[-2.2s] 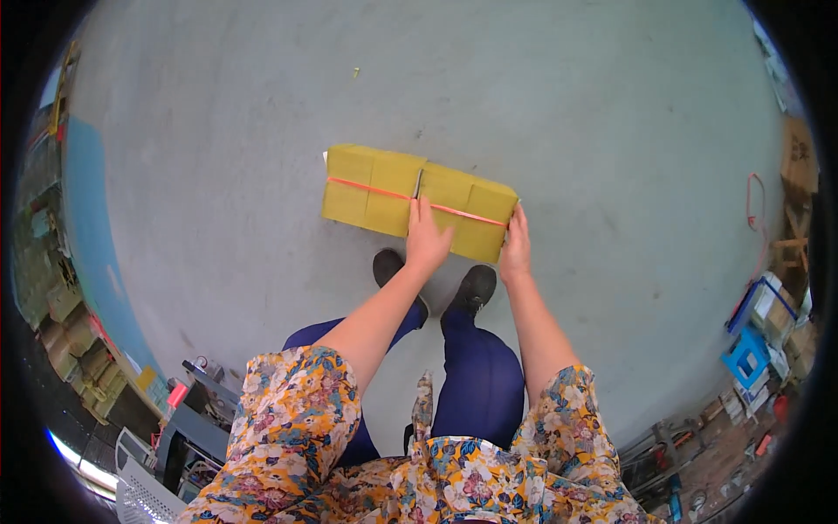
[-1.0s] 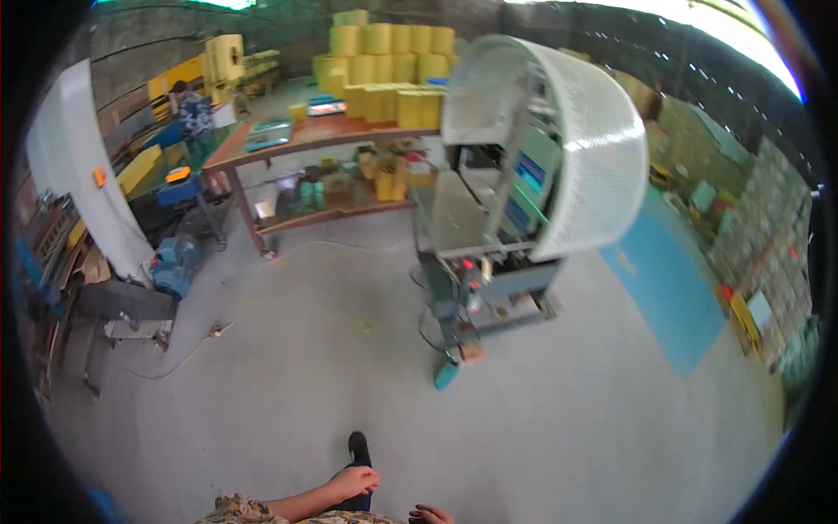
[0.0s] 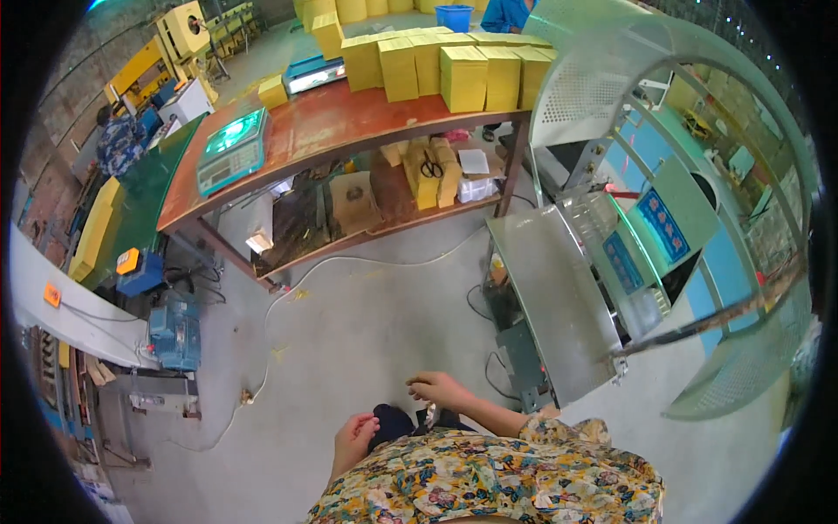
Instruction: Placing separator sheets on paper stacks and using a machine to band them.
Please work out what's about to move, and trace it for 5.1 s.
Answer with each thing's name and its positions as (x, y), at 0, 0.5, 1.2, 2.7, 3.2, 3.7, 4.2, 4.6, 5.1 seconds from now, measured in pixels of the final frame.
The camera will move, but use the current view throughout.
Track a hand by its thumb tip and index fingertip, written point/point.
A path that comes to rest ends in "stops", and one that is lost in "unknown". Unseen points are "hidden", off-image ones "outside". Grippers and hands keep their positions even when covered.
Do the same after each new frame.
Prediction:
left hand: (372, 423)/(374, 418) (380, 243)/(384, 244) (471, 175)/(472, 170) (474, 165)/(471, 173) (472, 167)/(470, 173) (459, 177)/(461, 174) (467, 174)/(467, 174) stops
right hand: (414, 387)/(408, 387) (388, 278)/(382, 280) (466, 191)/(469, 193) (476, 174)/(474, 173) (476, 174)/(474, 172) (474, 172)/(471, 169) (476, 176)/(474, 173) stops

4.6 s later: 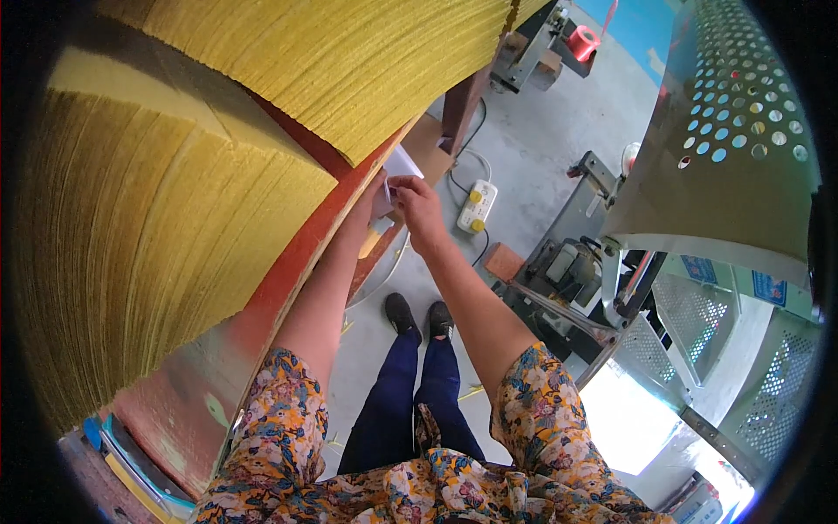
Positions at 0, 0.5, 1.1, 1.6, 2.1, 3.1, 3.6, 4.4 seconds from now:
yellow paper stack: (62, 273) (62, 273) (62, 273) (62, 273) (62, 273) (62, 273) (62, 273) (79, 266)
white separator sheet: hidden (372, 190) (395, 278) (350, 494) hidden (36, 222) (35, 223) (45, 232)
white separator sheet: hidden (386, 168) (427, 269) (419, 380) (202, 408) (187, 351) (192, 354) (158, 287)
left hand: (370, 175)/(368, 173) (369, 176)/(369, 177) (393, 307)/(397, 298) (326, 505)/(325, 497) unknown
right hand: (399, 191)/(388, 183) (403, 183)/(398, 175) (438, 282)/(431, 287) (470, 380)/(494, 382) (233, 422)/(234, 413) (197, 336)/(201, 338) (205, 343)/(207, 342) (176, 255)/(174, 239)

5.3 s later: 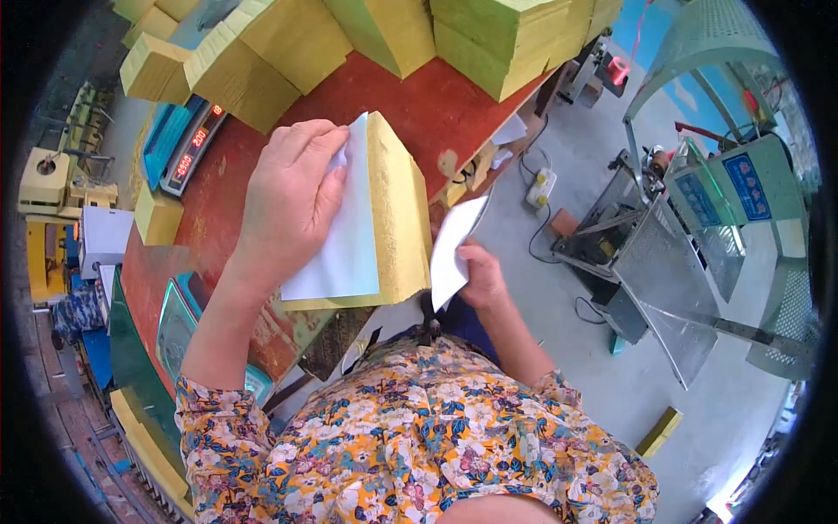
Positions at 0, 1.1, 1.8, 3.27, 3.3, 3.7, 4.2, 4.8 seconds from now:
yellow paper stack: (386, 216) (329, 243) (320, 240) (704, 302) (705, 301) (718, 310) (718, 303) (720, 310)
white separator sheet: (453, 249) (407, 203) hidden hidden hidden hidden hidden hidden
left hand: (336, 168)/(340, 134) (253, 284)/(270, 266) (245, 278)/(268, 260) (660, 300)/(665, 286) (660, 299)/(664, 286) (678, 300)/(684, 284) (691, 306)/(696, 286) (697, 304)/(699, 275)
right hand: (462, 249)/(438, 232) (422, 214)/(412, 189) (397, 198)/(386, 183) (713, 326)/(716, 318) (713, 328)/(716, 320) (723, 348)/(726, 343) (734, 319)/(752, 301) (710, 356)/(715, 348)

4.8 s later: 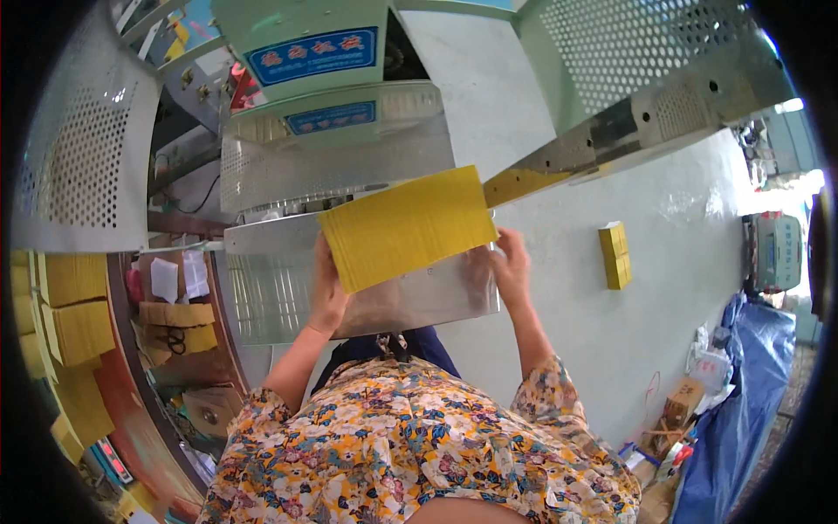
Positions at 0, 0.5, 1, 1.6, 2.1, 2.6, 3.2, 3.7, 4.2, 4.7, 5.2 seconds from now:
yellow paper stack: (407, 227) (381, 253) (381, 266) (389, 260) (378, 193) (377, 194) (392, 185) (377, 193) (372, 206) (368, 220) (329, 236)
white separator sheet: hidden (451, 196) hidden hidden hidden hidden hidden (424, 186) (409, 192) (396, 197) (383, 203)
left hand: (353, 270)/(333, 231) (308, 271)/(324, 264) (300, 263)/(321, 268) (314, 262)/(332, 243) (311, 186)/(326, 175) (320, 206)/(321, 185) (330, 195)/(339, 185) (316, 193)/(330, 184) (297, 232)/(308, 223) (301, 234)/(308, 234) (280, 232)/(295, 230)
right hand: (495, 249)/(496, 232) (453, 256)/(455, 233) (450, 246)/(446, 241) (459, 241)/(448, 219) (442, 190)/(436, 167) (436, 188)/(432, 165) (444, 180)/(437, 167) (426, 190)/(421, 166) (439, 199)/(426, 195) (436, 209)/(430, 199) (397, 219)/(396, 223)

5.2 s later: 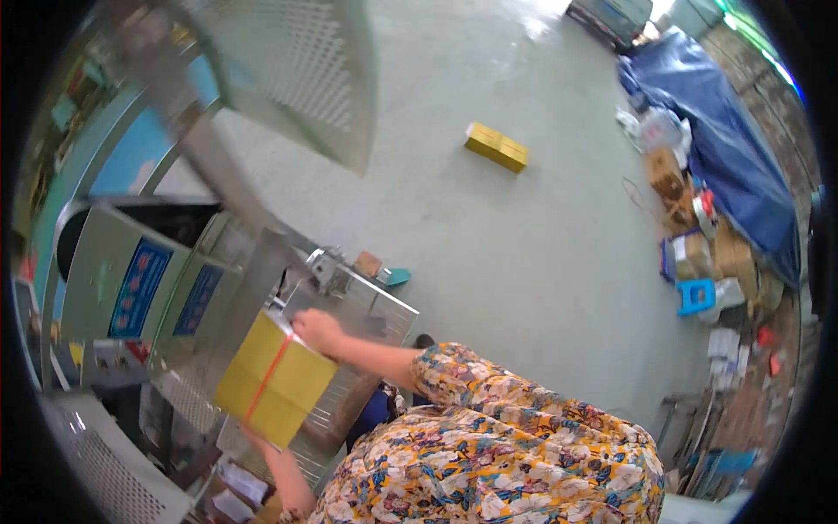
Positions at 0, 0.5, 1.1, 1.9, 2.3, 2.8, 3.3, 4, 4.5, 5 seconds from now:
yellow paper stack: (274, 379) (445, 332) (551, 212) (577, 164) (558, 177) (545, 177) (545, 177) hidden hidden hidden
left hand: (246, 406)/(253, 395) (399, 326)/(403, 319) (539, 168)/(537, 180) (571, 138)/(565, 145) (554, 161)/(544, 164) (536, 162)/(526, 161) (559, 136)/(556, 139) (608, 306)/(602, 303) (570, 404)/(560, 403) (506, 496)/(500, 492)
right hand: (299, 324)/(303, 325) (482, 302)/(471, 299) (569, 217)/(560, 217) (590, 175)/(583, 176) (571, 182)/(566, 184) (560, 182)/(558, 188) (568, 148)/(564, 151) (575, 265)/(572, 270) (538, 367)/(536, 368) (470, 499)/(464, 498)

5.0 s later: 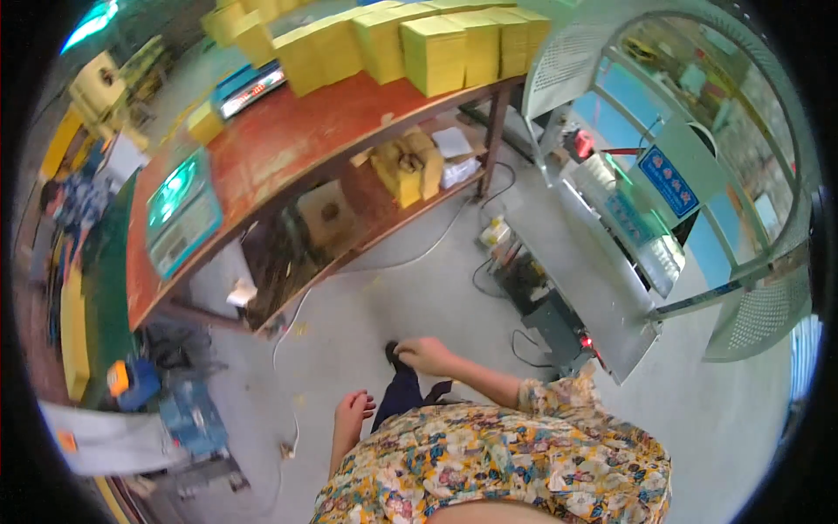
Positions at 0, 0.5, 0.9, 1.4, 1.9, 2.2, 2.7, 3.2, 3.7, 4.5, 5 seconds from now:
white separator sheet: hidden hidden hidden hidden hidden hidden hidden hidden hidden (464, 156) (443, 101)
white separator sheet: hidden hidden hidden hidden hidden hidden hidden hidden hidden (471, 163) (459, 110)
left hand: (359, 401)/(363, 398) (399, 212)/(402, 218) (452, 166)/(453, 170) (453, 159)/(456, 165) (451, 154)/(452, 161) (451, 156)/(452, 162) (441, 163)/(443, 154) (447, 162)/(445, 163) (456, 149)/(454, 156) (466, 168)/(466, 166) (447, 117)/(450, 105)
right hand: (399, 367)/(396, 361) (439, 221)/(434, 222) (466, 180)/(474, 180) (462, 167)/(464, 167) (455, 166)/(459, 161) (455, 166)/(458, 163) (458, 155)/(456, 155) (459, 162)/(459, 161) (458, 164)/(457, 161) (475, 168)/(471, 169) (462, 116)/(459, 114)

